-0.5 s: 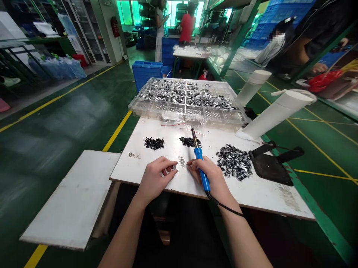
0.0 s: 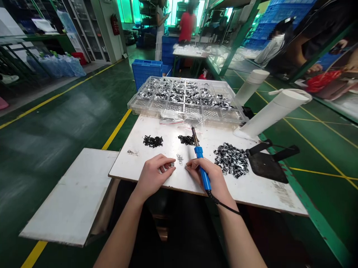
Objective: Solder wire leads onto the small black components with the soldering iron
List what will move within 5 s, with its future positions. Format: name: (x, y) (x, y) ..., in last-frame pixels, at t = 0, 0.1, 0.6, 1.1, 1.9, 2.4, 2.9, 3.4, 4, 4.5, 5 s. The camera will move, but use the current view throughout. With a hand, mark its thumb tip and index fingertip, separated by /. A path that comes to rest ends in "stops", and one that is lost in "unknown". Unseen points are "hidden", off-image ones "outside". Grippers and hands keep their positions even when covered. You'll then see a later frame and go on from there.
blue soldering iron: (201, 162) (203, 162) (206, 163) (203, 165) (201, 165) (203, 166) (210, 164) (207, 164) (206, 166) stops
small silver metal component: (172, 165) (173, 165) (186, 163) (183, 166) (183, 165) (183, 166) (184, 164) (186, 166) stops
left hand: (174, 167)/(177, 162) (174, 167)/(178, 162) (187, 167)/(190, 161) (184, 169)/(186, 163) (183, 168)/(187, 163) (184, 169)/(186, 164) (186, 168)/(187, 160) (188, 171)/(187, 165) (185, 169)/(187, 164) (186, 169)/(186, 166) (188, 169)/(186, 168)

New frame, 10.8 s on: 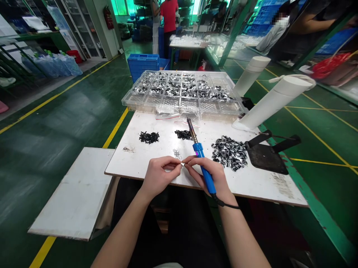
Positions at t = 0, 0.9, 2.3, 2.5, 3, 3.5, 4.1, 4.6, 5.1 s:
blue soldering iron: (201, 160) (206, 161) (201, 159) (193, 160) (199, 159) (199, 161) (195, 161) (179, 161) (190, 161)
small silver metal component: (182, 164) (183, 162) (159, 170) (154, 169) (148, 154) (154, 154) (161, 154) (150, 152) (159, 155)
small black plastic piece: hidden hidden hidden (151, 160) (151, 160) (154, 156) (170, 167) (168, 166) (178, 162)
left hand: (181, 166)/(184, 165) (185, 168)/(182, 160) (162, 174)/(162, 170) (154, 171)/(153, 169) (151, 154)/(148, 151) (152, 156)/(156, 156) (163, 157)/(161, 153) (155, 154)/(150, 150) (164, 158)/(160, 153)
right hand: (189, 168)/(188, 167) (190, 168)/(191, 166) (191, 164)/(190, 168) (185, 165)/(183, 169) (188, 163)/(186, 166) (188, 164)/(188, 168) (184, 168)/(183, 171) (175, 168)/(174, 174) (181, 169)/(183, 173)

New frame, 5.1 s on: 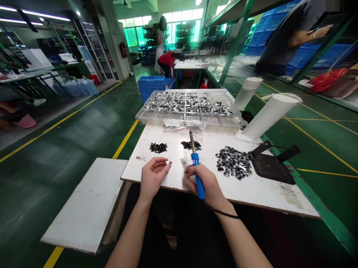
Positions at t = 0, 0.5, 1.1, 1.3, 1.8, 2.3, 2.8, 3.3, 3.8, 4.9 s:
blue soldering iron: (196, 168) (216, 162) (215, 165) (216, 165) (218, 167) (216, 165) (218, 165) (217, 165) (219, 165) (214, 164)
small silver metal component: (168, 162) (191, 164) (190, 166) (191, 167) (192, 169) (189, 164) (191, 166) stops
small black plastic piece: (185, 168) (195, 163) (193, 164) (194, 164) (193, 167) (195, 166) (195, 167) (195, 166) (197, 166) (193, 167)
left hand: (173, 164)/(169, 161) (195, 167)/(190, 163) (193, 169)/(191, 165) (194, 169)/(192, 165) (195, 172)/(192, 167) (193, 168)/(189, 164) (194, 169)/(192, 164) (194, 169)/(192, 162) (194, 170)/(193, 164) (192, 169)/(196, 164)
right hand: (188, 176)/(190, 178) (197, 166)/(207, 167) (196, 169)/(204, 170) (197, 169)/(206, 170) (197, 170)/(203, 171) (198, 170)/(205, 169) (198, 170)/(209, 169) (198, 170)/(207, 168) (200, 169)/(209, 168) (197, 170)/(201, 167)

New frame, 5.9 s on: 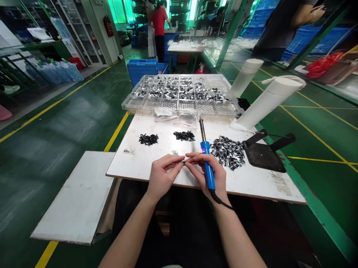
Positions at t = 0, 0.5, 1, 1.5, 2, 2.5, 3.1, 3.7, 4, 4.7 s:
blue soldering iron: (206, 156) (205, 157) (206, 158) (207, 157) (206, 157) (206, 158) (206, 159) (252, 160) (239, 150) (243, 163)
left hand: (184, 163)/(187, 157) (183, 164)/(183, 160) (184, 162)/(177, 157) (184, 163)/(185, 159) (183, 162)/(184, 158) (185, 164)/(186, 161) (186, 167)/(187, 159) (184, 166)/(181, 155) (183, 166)/(182, 157) (183, 164)/(180, 154)
right hand: (188, 164)/(192, 161) (187, 165)/(192, 161) (186, 167)/(191, 160) (185, 166)/(192, 159) (188, 165)/(191, 159) (188, 164)/(191, 161) (189, 164)/(190, 161) (316, 176)/(245, 143) (225, 147)/(230, 138) (238, 155)/(230, 157)

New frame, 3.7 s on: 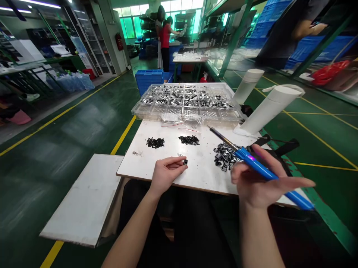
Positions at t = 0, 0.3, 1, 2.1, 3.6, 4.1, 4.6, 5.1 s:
blue soldering iron: (252, 162) (240, 152) (244, 165) (239, 164) (241, 166) (241, 166) (239, 171) (238, 171)
right hand: (307, 174)/(245, 146) (227, 149)/(232, 142) (240, 157)/(232, 159) (229, 157)/(225, 158) (229, 159)/(224, 160) (230, 160)/(226, 160) (226, 163)/(225, 162) (223, 163)/(222, 162)

